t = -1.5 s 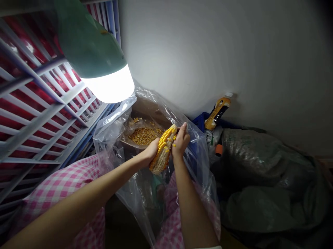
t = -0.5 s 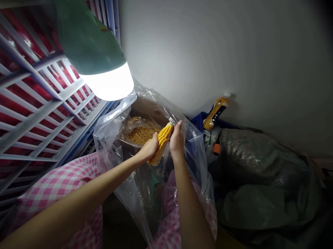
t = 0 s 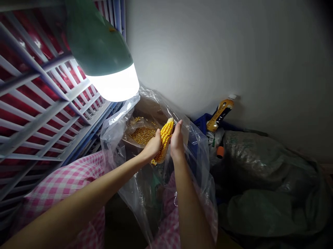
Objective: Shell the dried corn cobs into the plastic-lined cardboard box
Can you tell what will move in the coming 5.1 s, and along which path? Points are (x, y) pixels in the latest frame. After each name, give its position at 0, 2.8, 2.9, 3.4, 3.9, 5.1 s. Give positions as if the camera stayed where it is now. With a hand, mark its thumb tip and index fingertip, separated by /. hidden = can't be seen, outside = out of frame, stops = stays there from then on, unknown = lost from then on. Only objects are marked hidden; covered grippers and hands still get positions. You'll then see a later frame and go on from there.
dried yellow corn cob: (163, 141) (153, 146) (154, 143) (149, 134) (150, 135) (151, 140)

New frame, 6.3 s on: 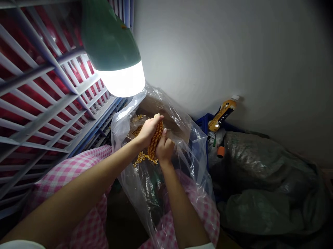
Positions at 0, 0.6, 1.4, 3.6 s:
dried yellow corn cob: (156, 138) (156, 135) (197, 136) (171, 127)
clear plastic liner: (156, 171) (156, 171) (155, 172) (140, 157)
left hand: (164, 117)/(159, 123) (163, 112)/(162, 119) (129, 207)/(144, 190) (170, 124)/(173, 133)
right hand: (165, 131)/(156, 139) (162, 124)/(152, 131) (212, 123)/(189, 129) (179, 124)/(167, 122)

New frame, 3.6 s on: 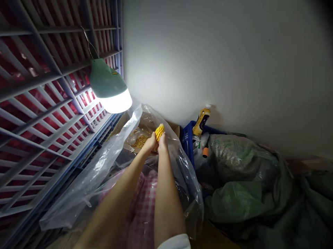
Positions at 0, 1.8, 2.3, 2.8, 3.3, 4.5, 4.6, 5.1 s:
dried yellow corn cob: (158, 135) (158, 136) (150, 136) (151, 141) (155, 141) (156, 144) (153, 147) (154, 147)
left hand: (156, 132)/(160, 140) (153, 135)/(158, 140) (146, 135)/(150, 140) (147, 138)/(152, 141) unknown
right hand: (164, 132)/(155, 132) (163, 130)/(157, 140) (165, 131)/(155, 136) (161, 129)/(153, 137) (166, 130)/(157, 136) (171, 132)/(160, 137) (170, 130)/(161, 137) (168, 129)/(161, 137)

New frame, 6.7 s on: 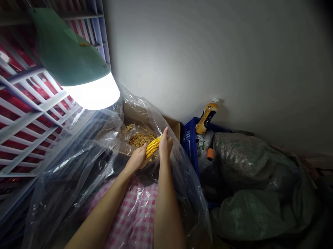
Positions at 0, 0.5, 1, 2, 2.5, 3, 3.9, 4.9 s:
dried yellow corn cob: (152, 147) (150, 144) (149, 142) (139, 136) (134, 135) (133, 138) (134, 142) (135, 142)
left hand: (147, 143)/(150, 152) (143, 142)/(148, 148) (142, 141)/(148, 143) (132, 138)/(140, 139) (129, 137)/(136, 138) (139, 128)/(136, 129) (136, 130)/(135, 131) (136, 124)/(135, 131)

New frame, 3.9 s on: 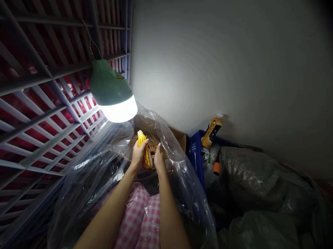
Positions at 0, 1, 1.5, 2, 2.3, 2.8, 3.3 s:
dried yellow corn cob: (145, 150) (146, 151) (150, 156) (159, 150) (165, 151) (160, 150) (162, 157)
left hand: (147, 139)/(146, 140) (148, 134)/(146, 140) (151, 135)/(154, 142) (152, 144)/(155, 147) (157, 152)/(161, 159) (152, 153)/(158, 160) (155, 157)/(162, 164)

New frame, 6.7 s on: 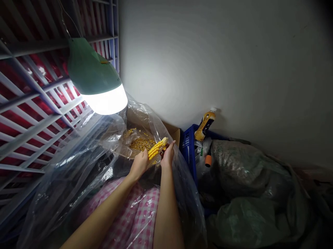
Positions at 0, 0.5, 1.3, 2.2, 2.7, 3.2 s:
dried yellow corn cob: (157, 149) (159, 150) (153, 150) (150, 149) (150, 141) (146, 146)
left hand: (146, 149)/(150, 159) (148, 150)/(152, 161) (146, 148)/(150, 157) (144, 147)/(151, 154) (147, 145)/(152, 154) (140, 144)/(148, 152)
right hand: (175, 140)/(162, 143) (177, 141)/(163, 144) (164, 137)/(156, 142) (167, 139)/(154, 145) (156, 137)/(149, 144) (163, 139)/(148, 144)

